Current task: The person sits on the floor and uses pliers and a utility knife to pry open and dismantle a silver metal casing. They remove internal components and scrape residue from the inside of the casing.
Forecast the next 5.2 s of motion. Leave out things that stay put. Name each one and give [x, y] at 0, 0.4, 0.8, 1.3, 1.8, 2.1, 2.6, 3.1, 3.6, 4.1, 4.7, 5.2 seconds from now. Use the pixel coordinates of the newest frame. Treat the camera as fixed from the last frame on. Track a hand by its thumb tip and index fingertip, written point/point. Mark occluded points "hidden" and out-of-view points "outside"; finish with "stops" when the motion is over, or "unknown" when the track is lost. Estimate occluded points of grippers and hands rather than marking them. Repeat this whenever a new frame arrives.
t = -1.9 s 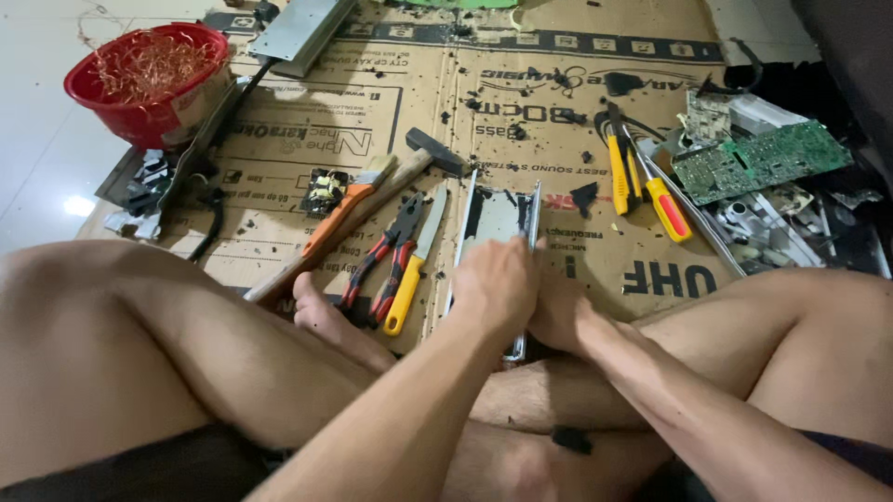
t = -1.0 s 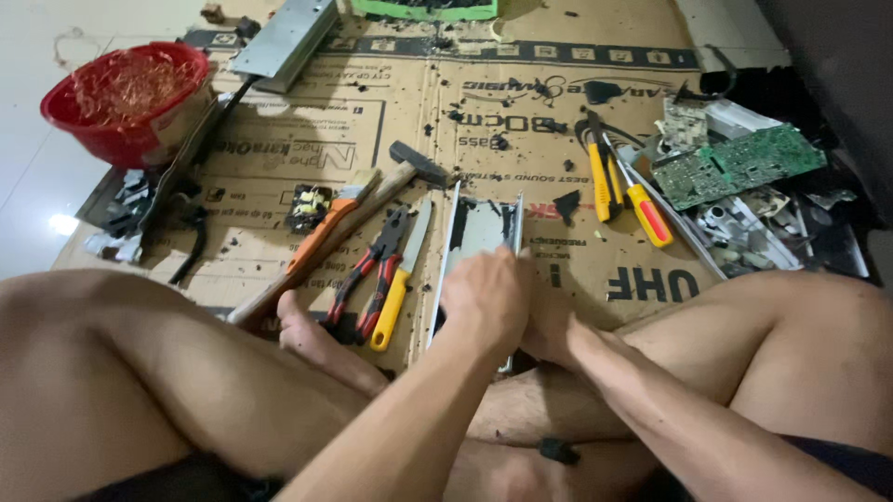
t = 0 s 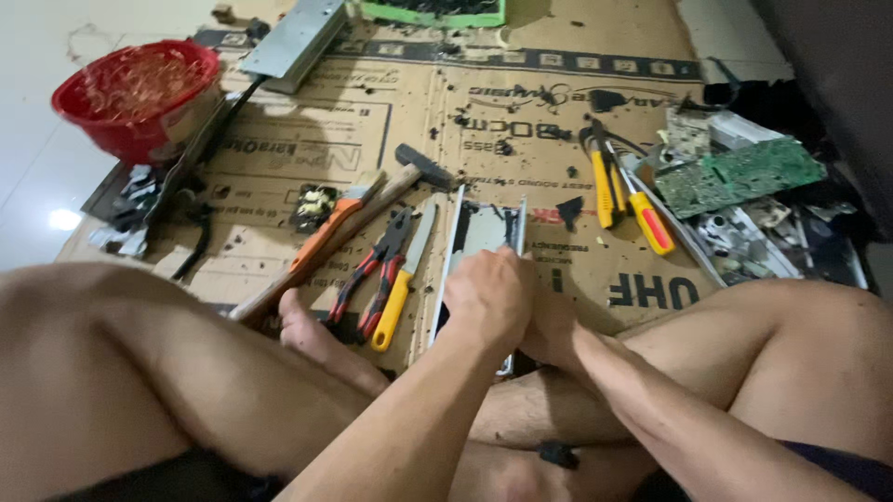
amber-handled screwdriver: [508, 244] [496, 260] [502, 243] [502, 246] [502, 249] [508, 246] [500, 236] [504, 236] [507, 235] [510, 234] stops
left hand: [529, 270]/[506, 291] [522, 271]/[501, 299] [515, 275]/[500, 293] [502, 257]/[500, 270] [504, 274]/[500, 279] [516, 270]/[508, 276] [498, 267]/[499, 267] [501, 256]/[501, 265] [509, 251]/[505, 263] [510, 249]/[506, 263] [503, 252]/[494, 257] [513, 265]/[511, 277]
right hand: [483, 308]/[492, 291] [503, 323]/[509, 292] [497, 319]/[506, 287] [483, 325]/[502, 288] [491, 309]/[502, 322] [504, 316]/[509, 331] [490, 314]/[496, 315] [485, 320]/[496, 307] [495, 319]/[499, 315] [491, 324]/[496, 310] [499, 315]/[507, 329] [493, 317]/[500, 311]

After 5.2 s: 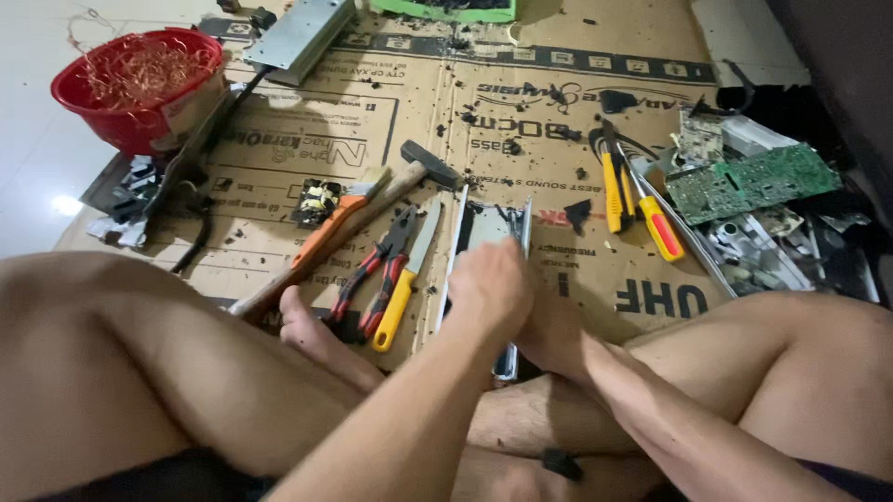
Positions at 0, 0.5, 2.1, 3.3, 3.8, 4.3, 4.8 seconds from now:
silver metal casing: [487, 282] [480, 278] [516, 251] [470, 284] [468, 290] stops
yellow-handled knife: [407, 273] [407, 273] [407, 273] [480, 301] [486, 308] [479, 296] [488, 286]
amber-handled screwdriver: [512, 237] [508, 245] hidden [317, 276] stops
left hand: [510, 266]/[507, 278] [502, 269]/[499, 274] [384, 288]/[364, 269] [475, 285]/[472, 300] [487, 304]/[482, 316] [481, 302]/[474, 308] [478, 319]/[461, 305]
right hand: [488, 318]/[495, 312] [482, 328]/[493, 323] [539, 258]/[558, 246] [503, 271]/[518, 280] [493, 277]/[510, 277] [488, 278]/[512, 270] [496, 272]/[514, 266]

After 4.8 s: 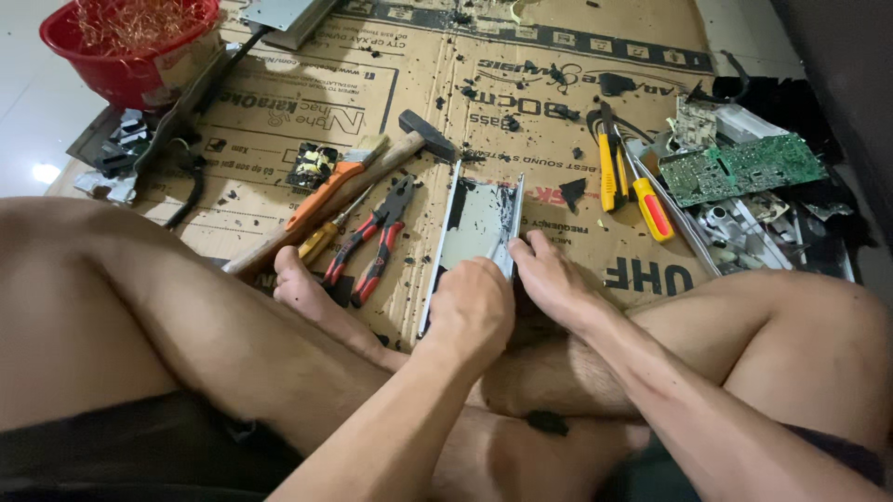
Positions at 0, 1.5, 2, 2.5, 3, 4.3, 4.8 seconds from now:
yellow-handled knife: [497, 257] [494, 245] [491, 250] [488, 256] [479, 270] hidden hidden
left hand: [483, 290]/[466, 277] [499, 252]/[482, 257] [497, 247]/[481, 257] [489, 250]/[483, 264] [503, 266]/[497, 303] [514, 246]/[496, 263] [510, 246]/[501, 254]
right hand: [509, 238]/[525, 238] [509, 243]/[516, 248] [513, 245]/[520, 247] [512, 239]/[517, 242] [509, 241]/[519, 243] [531, 237]/[530, 255] [506, 264]/[502, 264]

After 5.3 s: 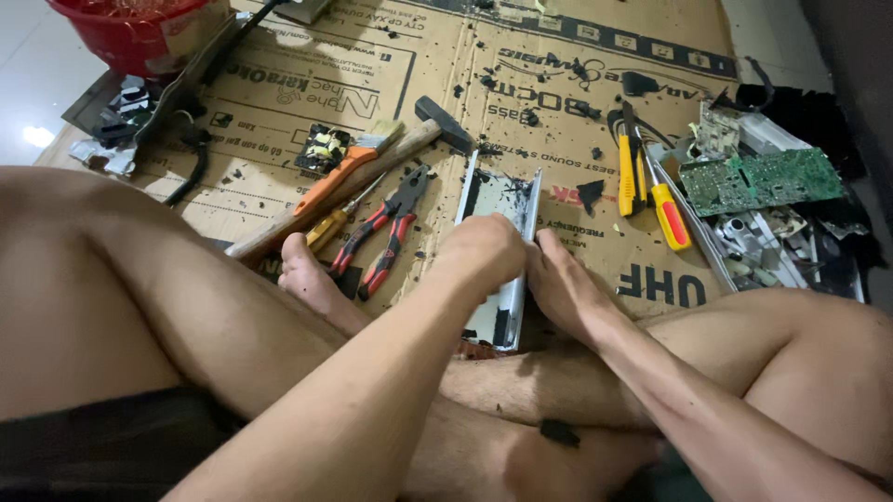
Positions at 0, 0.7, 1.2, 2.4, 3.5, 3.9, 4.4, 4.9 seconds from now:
left hand: [518, 243]/[501, 263] [523, 236]/[506, 249] [505, 258]/[496, 279] [521, 254]/[518, 250] [509, 212]/[502, 232] [505, 223]/[499, 233] [501, 214]/[493, 226] [511, 214]/[507, 231]
right hand: [533, 253]/[524, 257] [521, 271]/[518, 260] [530, 248]/[529, 261] [519, 243]/[514, 258] [524, 239]/[522, 259] [518, 234]/[521, 264] stops

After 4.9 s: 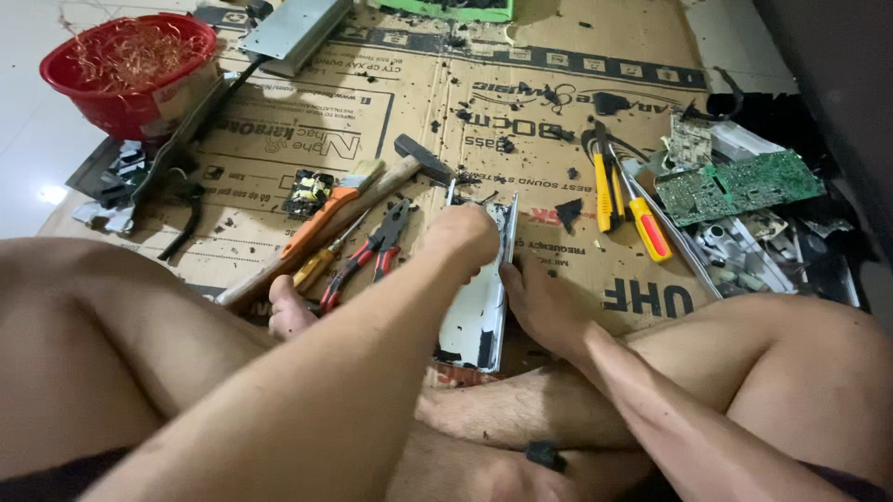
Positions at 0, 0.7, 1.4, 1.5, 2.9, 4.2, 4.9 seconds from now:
left hand: [484, 238]/[482, 255] [484, 237]/[477, 250] [486, 239]/[478, 249] [483, 243]/[474, 253] [484, 235]/[480, 249] [470, 258]/[459, 267] [489, 246]/[480, 268]
right hand: [487, 257]/[494, 288] [483, 268]/[490, 284] [482, 284]/[498, 247] [482, 285]/[499, 247] [488, 289]/[499, 271] [481, 305]/[501, 263] [474, 291]/[502, 255]

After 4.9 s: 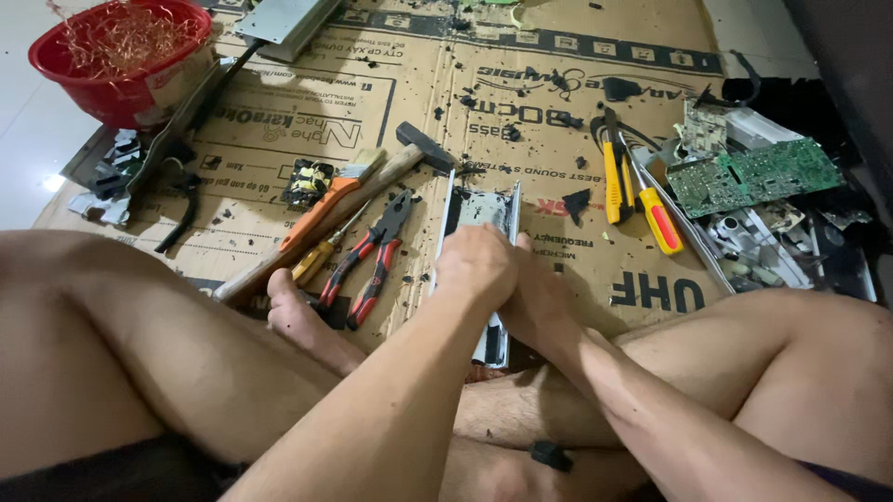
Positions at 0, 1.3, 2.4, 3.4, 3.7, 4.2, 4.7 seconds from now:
yellow-handled knife: hidden [492, 227] hidden [492, 261] [489, 261] hidden hidden
left hand: [503, 238]/[492, 261] [493, 241]/[484, 258] [486, 253]/[469, 269] [480, 284]/[473, 298] [473, 288]/[463, 299] [487, 272]/[478, 287] [479, 268]/[472, 288]
right hand: [487, 285]/[516, 248] [497, 278]/[507, 268] [493, 272]/[519, 253] [496, 271]/[503, 266] [499, 265]/[501, 280] [495, 289]/[516, 254] [500, 288]/[510, 259]

